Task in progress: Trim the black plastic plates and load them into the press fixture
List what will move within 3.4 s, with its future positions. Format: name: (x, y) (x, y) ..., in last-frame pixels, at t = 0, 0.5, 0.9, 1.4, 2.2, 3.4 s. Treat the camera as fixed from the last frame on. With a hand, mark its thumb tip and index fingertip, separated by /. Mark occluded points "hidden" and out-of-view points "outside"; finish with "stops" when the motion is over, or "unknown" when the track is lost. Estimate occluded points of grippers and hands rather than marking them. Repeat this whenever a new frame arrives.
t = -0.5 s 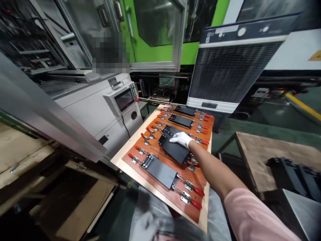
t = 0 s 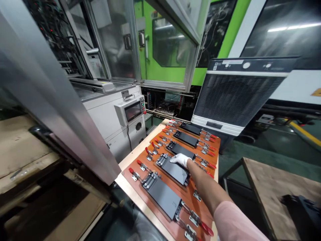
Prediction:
right hand: (169, 158)/(170, 159) (176, 164)/(176, 165) (215, 195)/(213, 185) (212, 193)/(211, 186) stops

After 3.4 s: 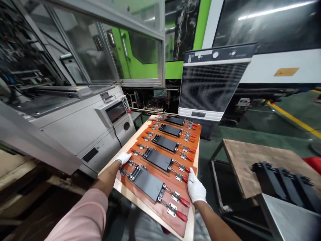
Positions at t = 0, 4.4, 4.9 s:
black plastic plate: (147, 183) (104, 223) outside
thin metal trimming knife: hidden (115, 223) outside
left hand: (131, 155)/(129, 153) (86, 204)/(101, 204) (50, 237)/(74, 235)
right hand: (190, 175)/(191, 170) (119, 224)/(120, 237) outside

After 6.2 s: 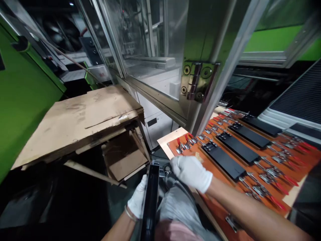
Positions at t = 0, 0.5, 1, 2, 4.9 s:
black plastic plate: (150, 201) (150, 203) (153, 200) (154, 185) (155, 196)
thin metal trimming knife: (168, 163) (165, 177) (166, 159) (167, 172) (171, 151)
left hand: (147, 176)/(152, 190) (149, 178)/(152, 195) (151, 171)/(156, 184) (145, 161)/(154, 166) (153, 168)/(160, 176)
right hand: (175, 169)/(176, 175) (176, 170)/(177, 173) (174, 164)/(175, 169) (172, 171)/(168, 171) (174, 157)/(175, 162)

